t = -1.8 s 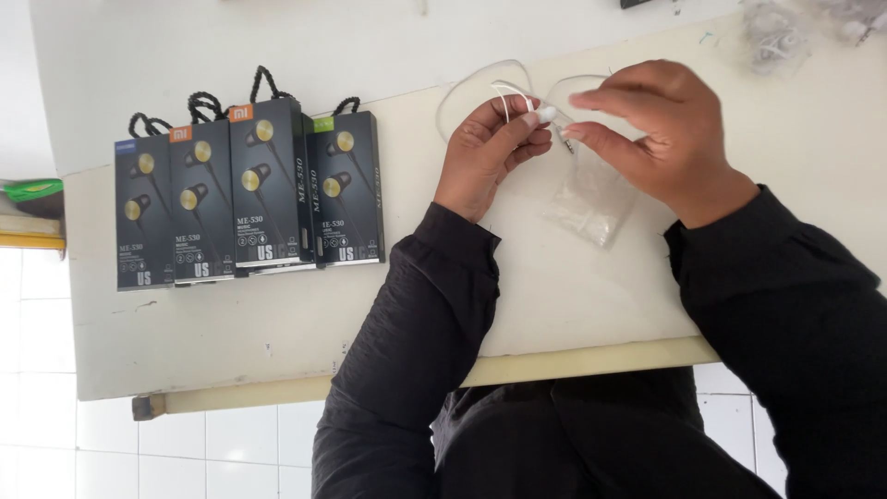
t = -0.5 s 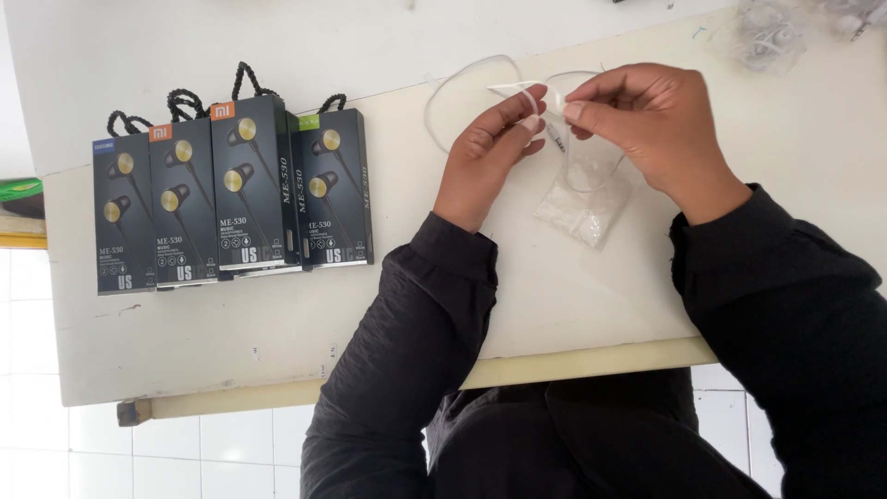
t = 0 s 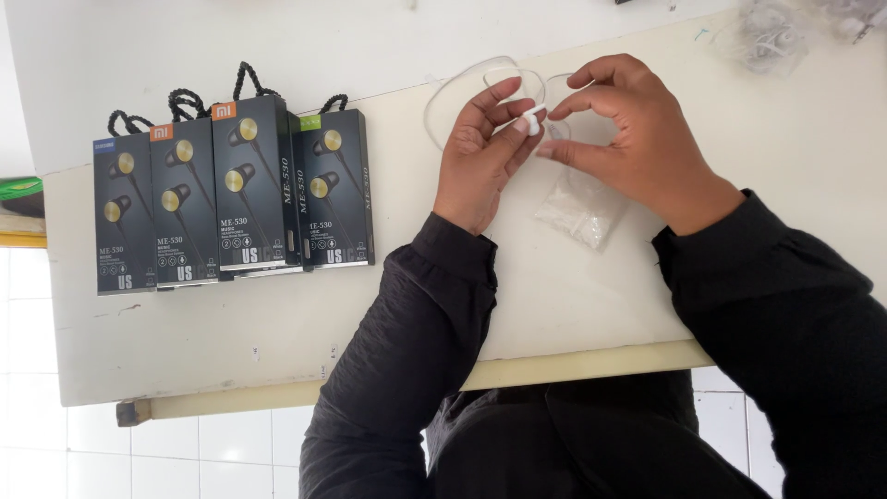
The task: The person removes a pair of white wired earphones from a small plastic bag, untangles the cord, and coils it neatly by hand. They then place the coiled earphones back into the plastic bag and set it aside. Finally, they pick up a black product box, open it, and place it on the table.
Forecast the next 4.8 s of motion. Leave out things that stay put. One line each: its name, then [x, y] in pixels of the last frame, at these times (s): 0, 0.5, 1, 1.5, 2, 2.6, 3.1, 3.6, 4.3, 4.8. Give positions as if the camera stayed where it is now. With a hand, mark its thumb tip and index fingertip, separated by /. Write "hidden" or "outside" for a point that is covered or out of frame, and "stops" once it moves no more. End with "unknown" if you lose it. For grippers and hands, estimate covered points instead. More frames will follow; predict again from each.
white wired earphones: [532, 118] [542, 117] [540, 122] [543, 119] [539, 102] [535, 116] [529, 118] [576, 93] [567, 123] [562, 108]
left hand: [521, 124]/[515, 84] [529, 124]/[527, 90] [541, 132]/[527, 97] [542, 127]/[516, 86] [502, 110]/[504, 84] [515, 121]/[521, 100] [499, 118]/[508, 91] [560, 135]/[572, 119] [558, 138]/[571, 112] [543, 131]/[543, 107]
right hand: [542, 151]/[551, 121] [555, 131]/[554, 109] [546, 136]/[552, 123] [560, 124]/[564, 119] [606, 80]/[602, 81] [547, 139]/[557, 106] [552, 140]/[556, 131] [624, 64]/[627, 63] [564, 117]/[569, 71] [588, 108]/[602, 104]

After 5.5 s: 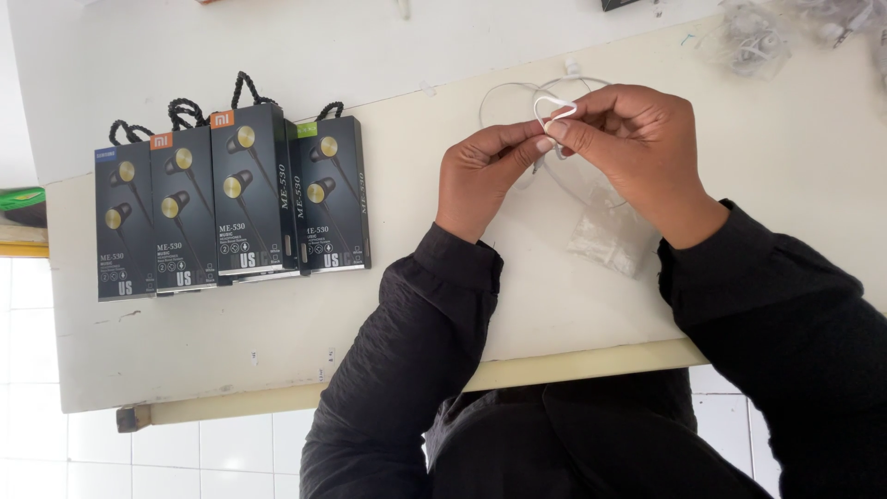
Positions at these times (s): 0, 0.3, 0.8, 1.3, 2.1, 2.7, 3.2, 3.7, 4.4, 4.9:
white wired earphones: [552, 119] [550, 122] [558, 125] [568, 133] [579, 126] [576, 127] [539, 123] [521, 121] [527, 119] [539, 123]
left hand: [546, 143]/[544, 126] [547, 147]/[544, 132] [556, 153]/[551, 147] [563, 160]/[560, 153] [573, 166]/[570, 158] [569, 161]/[572, 147] [537, 135]/[538, 129] [487, 107]/[497, 99] [487, 110]/[500, 102] [524, 127]/[533, 115]
right hand: [551, 127]/[559, 121] [552, 134]/[560, 124] [590, 107]/[565, 105] [599, 136]/[594, 123] [593, 94]/[604, 99] [601, 103]/[608, 96] [564, 131]/[577, 99] [536, 172]/[541, 174] [553, 170]/[560, 182] [583, 101]/[571, 91]

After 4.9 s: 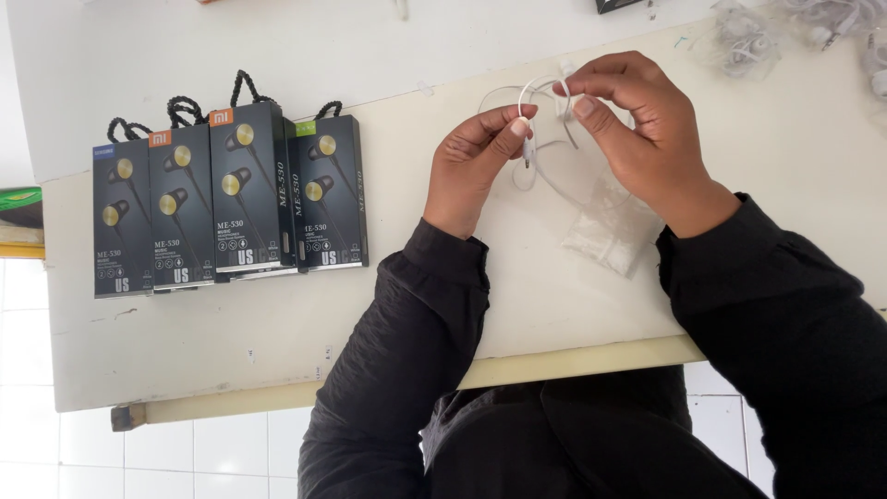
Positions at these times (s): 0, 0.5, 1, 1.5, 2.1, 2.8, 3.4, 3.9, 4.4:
white wired earphones: [535, 121] [547, 117] [551, 129] [555, 134] [560, 149] [574, 149] [568, 148] [546, 136] [507, 128]
left hand: [520, 124]/[528, 114] [538, 135]/[540, 120] [546, 139]/[548, 127] [556, 156]/[554, 146] [569, 176]/[565, 165] [565, 175]/[570, 156] [569, 172]/[570, 169] [551, 158]/[551, 152] [490, 117]/[492, 117]
right hand: [577, 99]/[566, 89] [576, 102]/[577, 98] [554, 142]/[561, 126] [559, 144]/[567, 133] [569, 146]/[551, 129] [572, 154]/[573, 145] [559, 162]/[565, 147] [562, 147]/[543, 114] [537, 152]/[536, 142]

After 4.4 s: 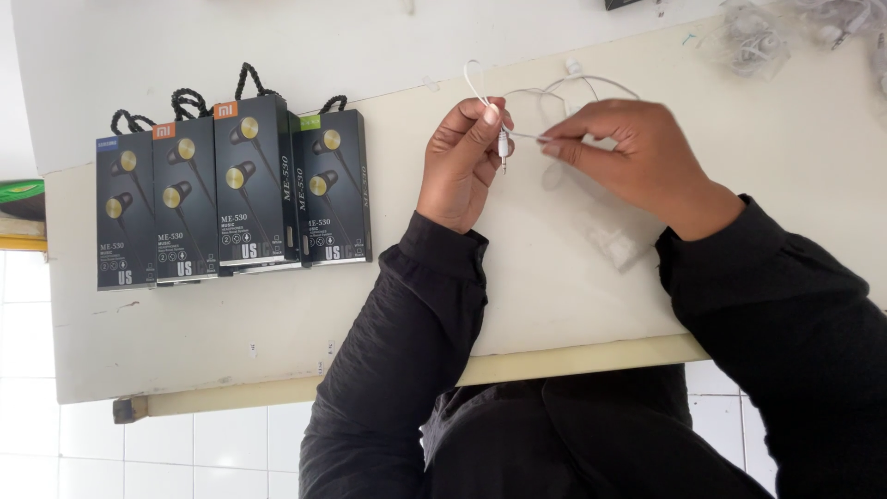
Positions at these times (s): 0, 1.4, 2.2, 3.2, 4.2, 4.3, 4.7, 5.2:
white wired earphones: [513, 125] [556, 147] [550, 138] [563, 150] [522, 117] [521, 115] [515, 114] [536, 108]
left hand: [495, 113]/[497, 113] [563, 166]/[567, 153] [554, 151]/[561, 160] [565, 174]/[576, 176] [524, 118]/[539, 114] [521, 113]/[533, 103] [514, 111]/[525, 102] [526, 115]/[537, 106]
right hand: [542, 149]/[541, 139] [557, 137]/[569, 131] [581, 127]/[574, 103] [567, 138]/[569, 139] [543, 155]/[538, 130] [545, 148]/[541, 142] [528, 159]/[529, 151] [588, 107]/[584, 93]

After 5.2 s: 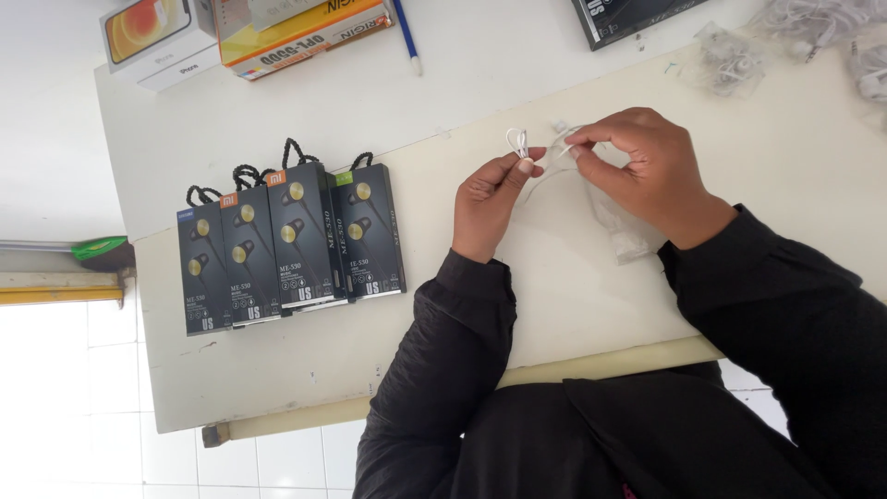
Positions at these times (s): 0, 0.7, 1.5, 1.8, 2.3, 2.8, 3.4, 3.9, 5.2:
white wired earphones: [534, 154] [557, 166] [556, 163] [567, 172] [521, 165] [541, 159] [561, 168] stops
left hand: [526, 160]/[535, 150] [571, 182]/[568, 166] [553, 178]/[557, 173] [566, 189]/[570, 191] [515, 162]/[535, 162] [534, 163]/[542, 169] [565, 184]/[569, 188] [562, 179]/[569, 195] [535, 167]/[556, 166]
right hand: [578, 149]/[572, 140] [566, 159]/[571, 151] [556, 188]/[552, 141] [564, 166]/[561, 152] [545, 213]/[536, 190] [573, 179]/[565, 164] [567, 172]/[572, 152] [561, 174]/[554, 146] [578, 170]/[575, 165]

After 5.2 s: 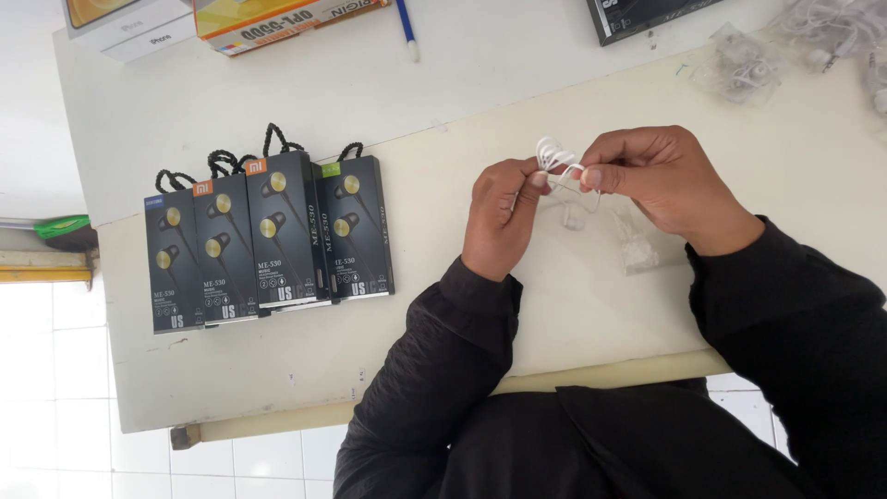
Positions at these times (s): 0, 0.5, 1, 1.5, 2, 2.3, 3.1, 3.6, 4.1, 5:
white wired earphones: [561, 169] [561, 166] [568, 167] [512, 150] [488, 149] [550, 165] [566, 166] [577, 184] [518, 146] [568, 165]
left hand: [538, 172]/[559, 171] [555, 181]/[562, 179] [566, 183]/[571, 200] [513, 164]/[539, 176] [487, 160]/[510, 167] [534, 172]/[554, 168] [557, 186]/[569, 194] [573, 203]/[573, 190] [509, 168]/[535, 182] [556, 183]/[554, 205]
right hand: [583, 177]/[580, 171] [566, 174]/[577, 161] [558, 185]/[576, 126] [549, 222]/[534, 171] [578, 215]/[572, 206] [583, 191]/[579, 174] [565, 180]/[579, 171] [579, 163]/[588, 154] [551, 209]/[554, 200] [593, 165]/[589, 155]

